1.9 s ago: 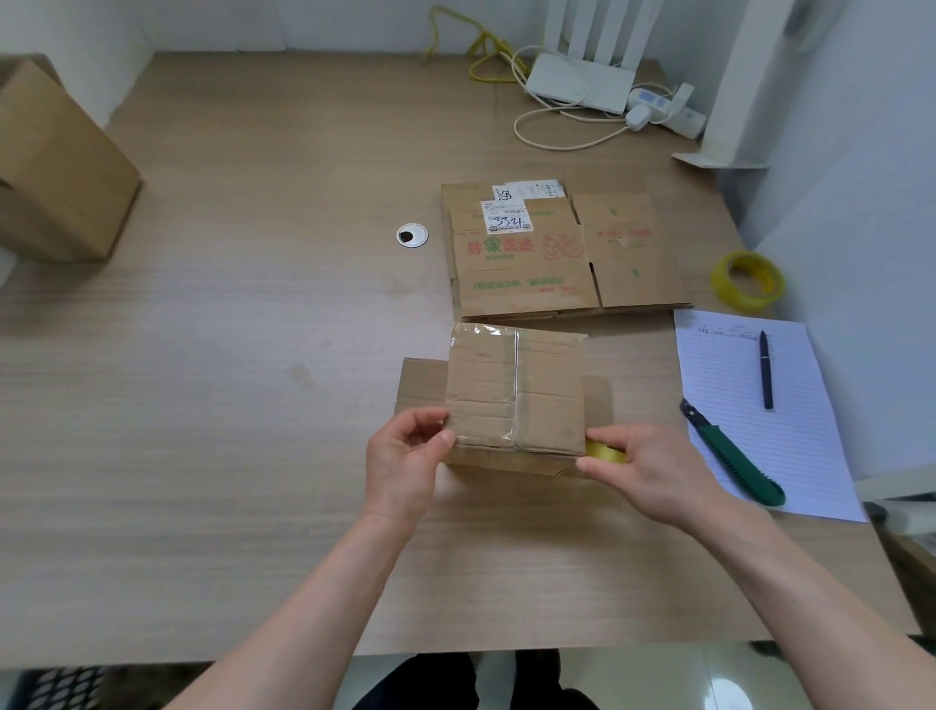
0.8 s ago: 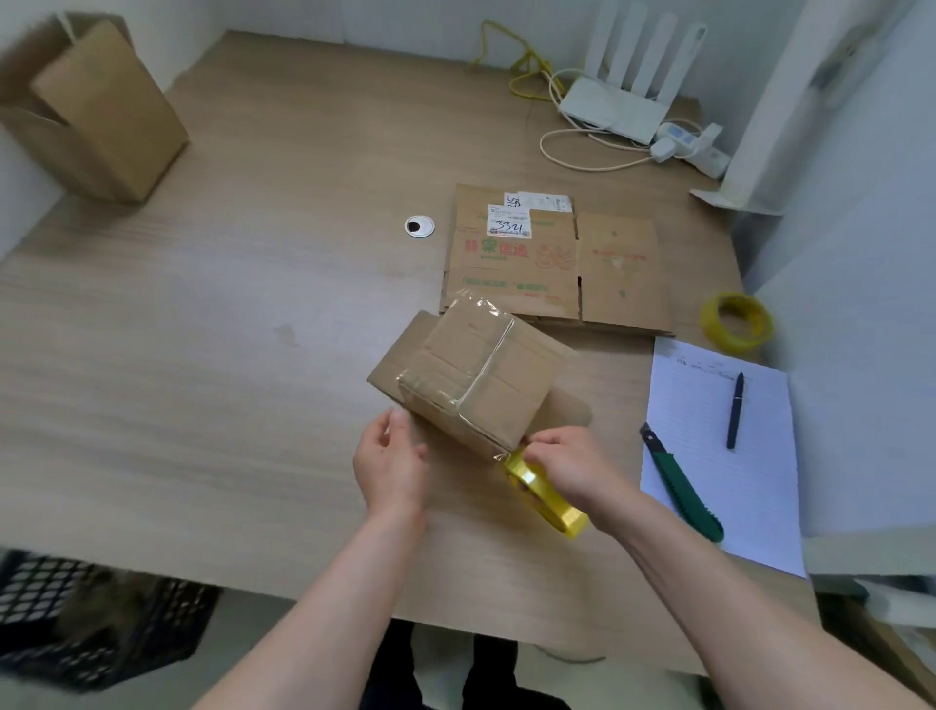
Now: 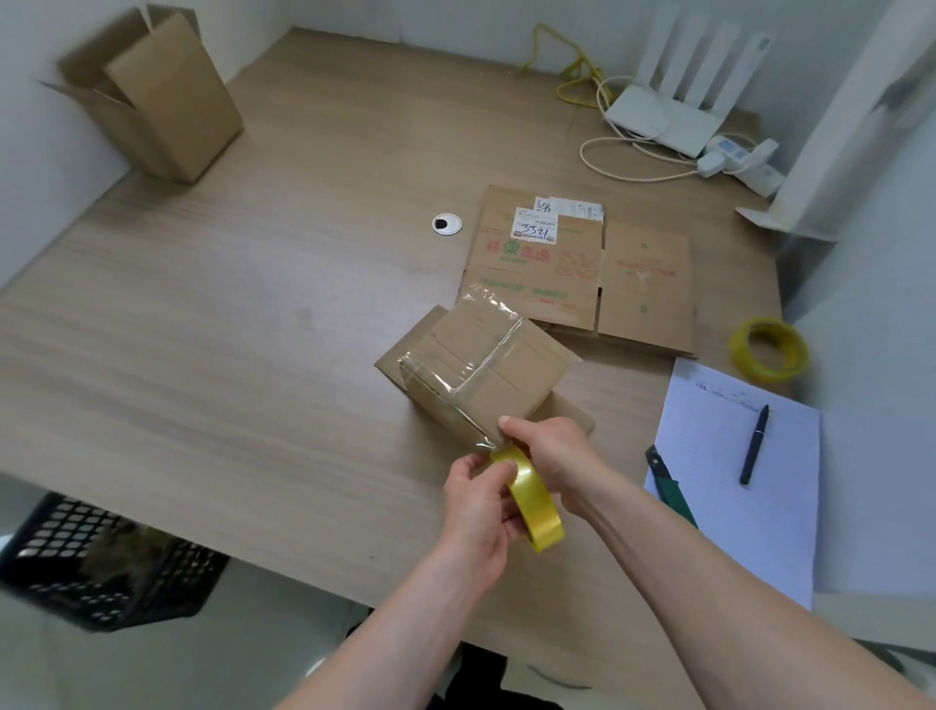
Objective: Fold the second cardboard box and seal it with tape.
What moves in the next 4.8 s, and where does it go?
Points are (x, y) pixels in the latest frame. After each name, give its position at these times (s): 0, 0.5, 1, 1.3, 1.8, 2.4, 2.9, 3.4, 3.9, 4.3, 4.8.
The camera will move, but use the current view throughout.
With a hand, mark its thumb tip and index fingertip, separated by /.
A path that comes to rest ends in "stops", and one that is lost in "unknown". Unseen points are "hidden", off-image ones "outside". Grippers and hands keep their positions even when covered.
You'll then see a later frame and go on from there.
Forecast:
yellow tape roll: (528, 499) (529, 499) (525, 502) (515, 493) (514, 492) (511, 499) (480, 516) (498, 533) (522, 518) (507, 499) (518, 492)
green utility knife: (673, 495) (673, 495) (673, 495) (673, 495) (613, 443) (561, 441) (584, 428) (676, 483) (682, 514) stops
left hand: (519, 471)/(503, 454) (511, 457)/(514, 449) (514, 455)/(517, 455) (506, 446)/(506, 443) (506, 445)/(505, 443) (504, 444)/(507, 449) (489, 450)/(489, 466) (517, 483)/(518, 486) (534, 501)/(542, 477) (527, 493)/(537, 471) (527, 507)/(522, 425)
right hand: (499, 419)/(508, 445) (491, 410)/(505, 428) (532, 404)/(548, 416) (678, 529)/(691, 503) (613, 458)/(596, 439) (561, 448)/(544, 426) (583, 434)/(560, 417) (679, 514)/(677, 487) (534, 487)/(543, 461) (518, 475)/(528, 480) (534, 492)/(556, 502)

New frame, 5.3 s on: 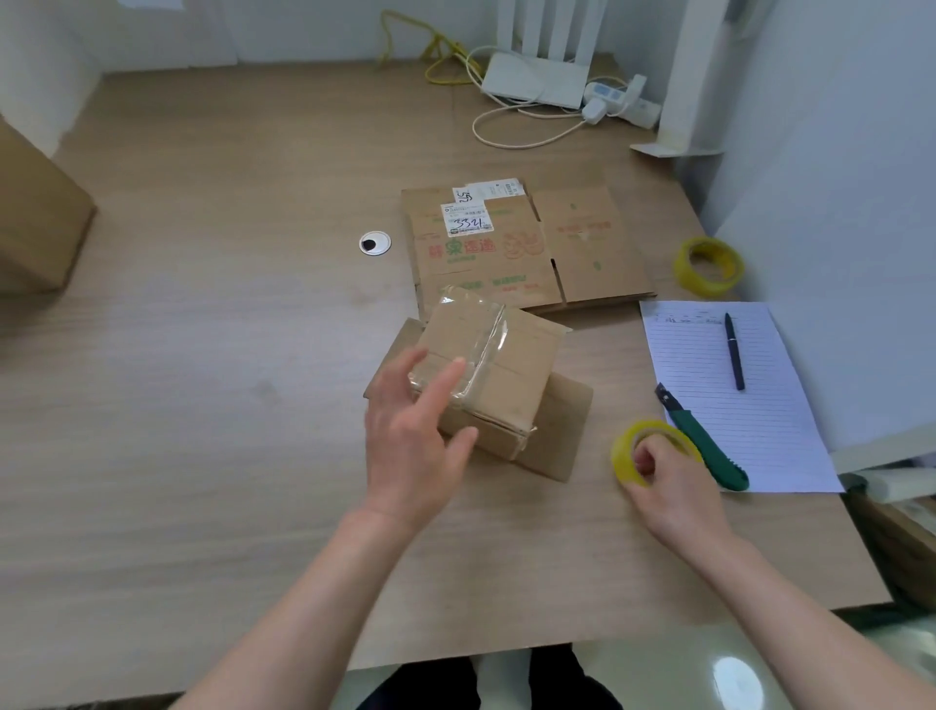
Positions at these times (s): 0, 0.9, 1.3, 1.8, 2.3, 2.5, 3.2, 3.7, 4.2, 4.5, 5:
small plain cardboard box: (486, 376) (486, 380) (490, 397) (494, 401) (490, 427) (489, 429) (483, 441) (484, 448) (446, 449) (364, 429) (204, 382)
left hand: (468, 429)/(456, 364) (432, 417)/(445, 385) (473, 350)/(453, 305) (444, 327)/(391, 293) (333, 357)/(397, 391) (351, 382)/(412, 430) (374, 413)/(371, 374) (414, 435)/(351, 423) (412, 488)/(334, 355) (211, 432)/(216, 338) (12, 394)/(41, 330)
right hand: (626, 480)/(639, 473) (519, 450)/(512, 413) (495, 356)/(526, 312) (554, 347)/(589, 329) (632, 367)/(577, 402) (635, 367)/(553, 378) (535, 396)/(533, 366) (541, 340)/(590, 383) (489, 339)/(533, 384) (381, 339)/(403, 343) (199, 347)/(214, 369)

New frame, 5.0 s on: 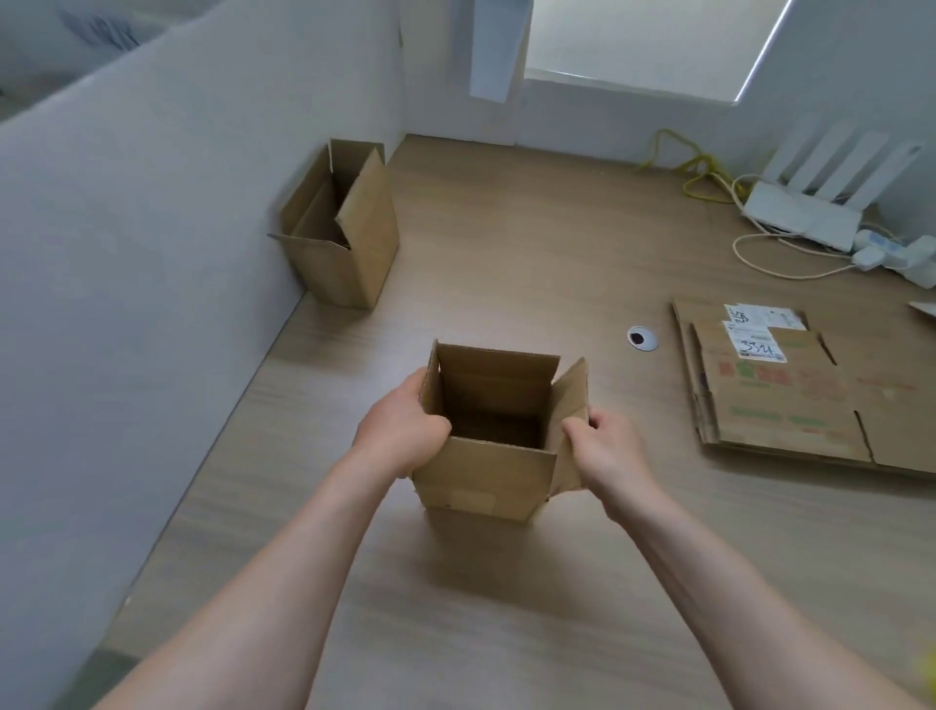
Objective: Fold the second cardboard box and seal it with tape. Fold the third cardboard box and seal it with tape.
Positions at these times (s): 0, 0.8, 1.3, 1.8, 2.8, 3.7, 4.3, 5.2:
small plain cardboard box: (494, 435) (436, 300) (442, 253) (432, 245) (412, 238) stops
cardboard box with red and green print: (819, 388) (819, 388) (819, 388) (819, 388) (819, 388) (781, 392) (817, 366) (785, 646)
left hand: (431, 426)/(444, 371) (370, 287)/(355, 266) (384, 223)/(371, 205) (392, 216)/(378, 195) (746, 403)/(726, 359) (781, 434)/(766, 400) (875, 394)/(837, 364) (843, 621)/(805, 663)
right hand: (573, 424)/(573, 447) (466, 294)/(482, 282) (474, 233)/(469, 223) (458, 224)/(446, 199) (816, 413)/(818, 372) (905, 462)/(935, 417) outside outside

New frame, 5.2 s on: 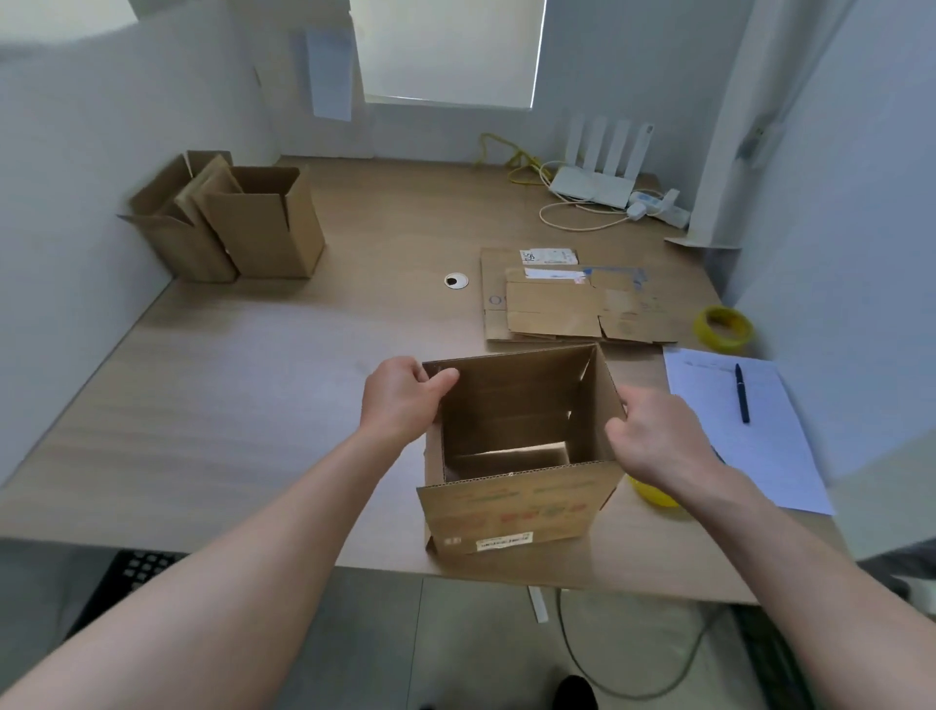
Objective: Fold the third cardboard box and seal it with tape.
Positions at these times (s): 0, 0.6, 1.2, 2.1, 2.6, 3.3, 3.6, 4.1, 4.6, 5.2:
yellow tape roll: (658, 486) (658, 486) (658, 486) (658, 486) (658, 486) (658, 486) (658, 486) (658, 486) (681, 460) (574, 427)
cardboard box with red and green print: (519, 454) (488, 460) (496, 459) (503, 485) (506, 474) (519, 499) (509, 483) (520, 479) (517, 474) (526, 474)
left hand: (451, 364)/(427, 391) (541, 409)/(514, 436) (567, 488)/(513, 442) (456, 370)/(455, 394) (450, 408)/(443, 388) (473, 436)/(467, 437) (511, 457)/(498, 439) (555, 479)/(532, 426) (568, 471)/(536, 419) (521, 418)/(521, 397)
right hand: (623, 422)/(615, 427) (617, 454)/(621, 459) (556, 422)/(554, 441) (567, 466)/(592, 386) (551, 432)/(563, 392) (558, 456)/(582, 419) (546, 441)/(575, 409) (595, 437)/(605, 405) (683, 481)/(690, 484) (587, 416)/(574, 423)

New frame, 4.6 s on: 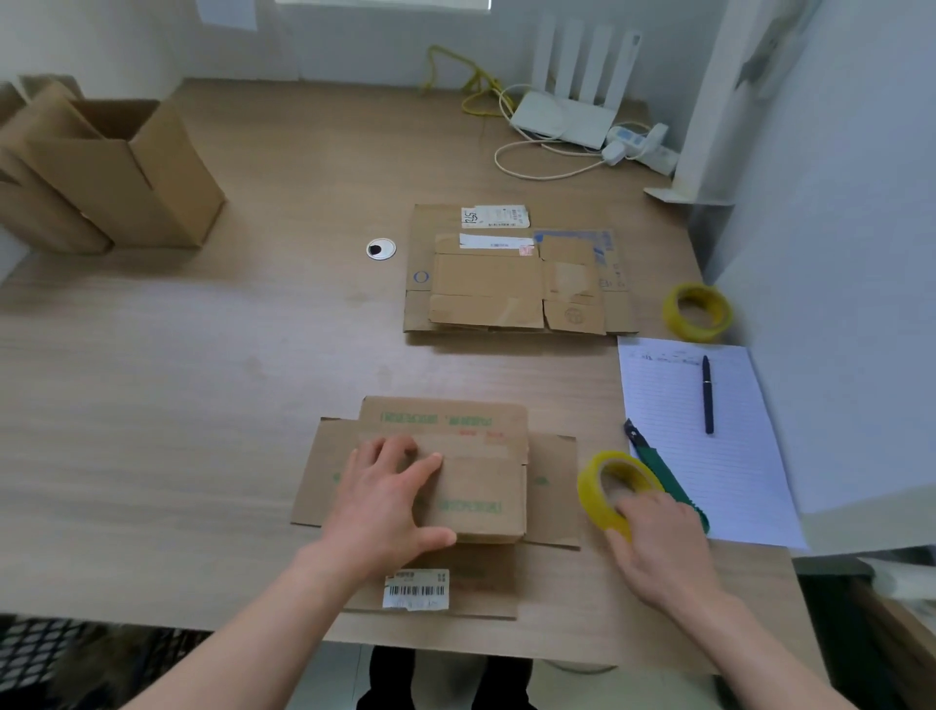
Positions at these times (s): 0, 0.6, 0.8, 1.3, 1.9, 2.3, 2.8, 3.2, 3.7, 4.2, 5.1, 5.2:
yellow tape roll: (619, 492) (459, 480) (448, 481) (445, 480) (432, 458) (425, 453) (427, 441) (417, 444) (414, 443) (443, 443) (578, 505) (578, 505)
cardboard box with red and green print: (442, 486) (434, 490) (426, 491) (422, 489) (433, 493) (436, 492) (440, 491) (443, 490) (438, 485) (446, 492) (459, 497) (459, 497)
left hand: (460, 529)/(438, 449) (406, 459)/(413, 426) (402, 436)/(417, 413) (422, 447)/(426, 445) (363, 432)/(369, 439) (354, 449)/(356, 457) (332, 454)/(338, 463) (337, 456)/(341, 459) (345, 457)/(341, 418) (413, 485)/(360, 417) (421, 484)/(370, 415) (420, 485)/(370, 415)
right hand: (615, 525)/(622, 530) (465, 483)/(460, 480) (446, 478)/(428, 454) (429, 479)/(435, 477) (435, 470)/(444, 462) (446, 465)/(446, 439) (454, 448)/(457, 428) (449, 455)/(444, 430) (438, 452)/(439, 430) (471, 456)/(469, 435) (587, 495)/(591, 485) (588, 496)/(590, 486)

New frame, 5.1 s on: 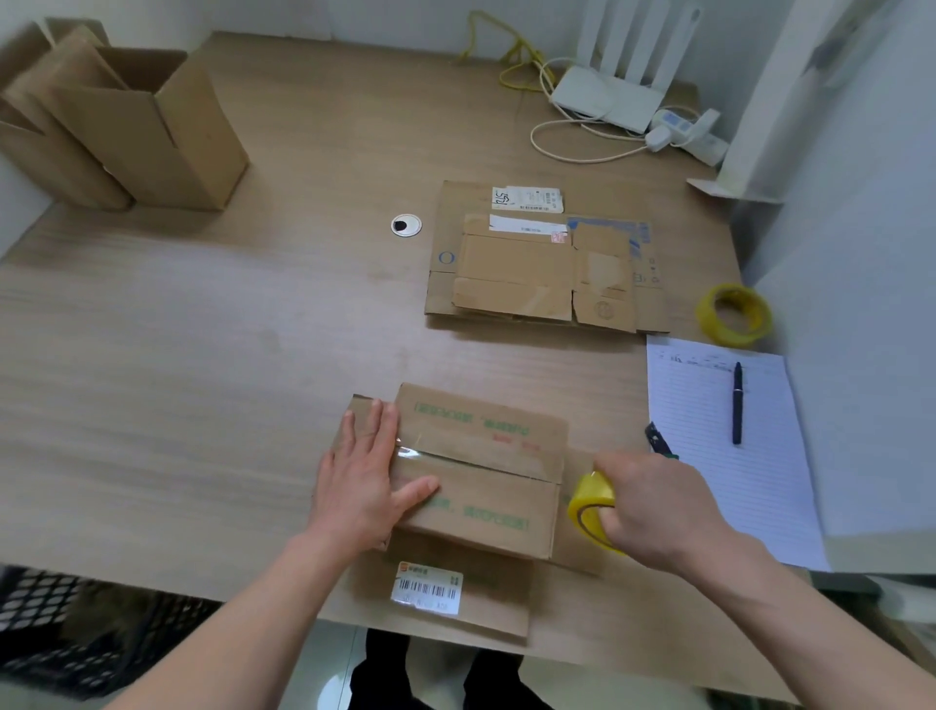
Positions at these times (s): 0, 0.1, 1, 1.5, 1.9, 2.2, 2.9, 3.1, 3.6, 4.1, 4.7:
yellow tape roll: (597, 511) (596, 510) (585, 535) (524, 546) (548, 545) (556, 540) (552, 562) (544, 559) stops
green utility knife: (664, 447) (664, 447) (664, 447) (664, 447) (664, 447) (664, 447) (664, 447) (677, 476) (650, 489) (594, 497) (691, 477)
cardboard box with red and green print: (472, 490) (473, 490) (467, 469) (463, 425) (467, 426) stops
left hand: (436, 476)/(387, 399) (435, 476)/(388, 399) (509, 524)/(488, 409) (501, 505)/(489, 520) (546, 527)/(531, 504) (548, 521)/(545, 507) (543, 500)/(547, 510) (540, 498)/(542, 506) (539, 497)/(537, 501) stops
right hand: (608, 502)/(613, 492) (608, 503)/(610, 492) (568, 488)/(546, 469) (518, 492)/(515, 494) (516, 491)/(520, 497) (524, 484)/(524, 497) (565, 480)/(562, 480) (666, 497)/(681, 462) (652, 505)/(628, 488) (605, 492)/(595, 487) (704, 497)/(698, 495)

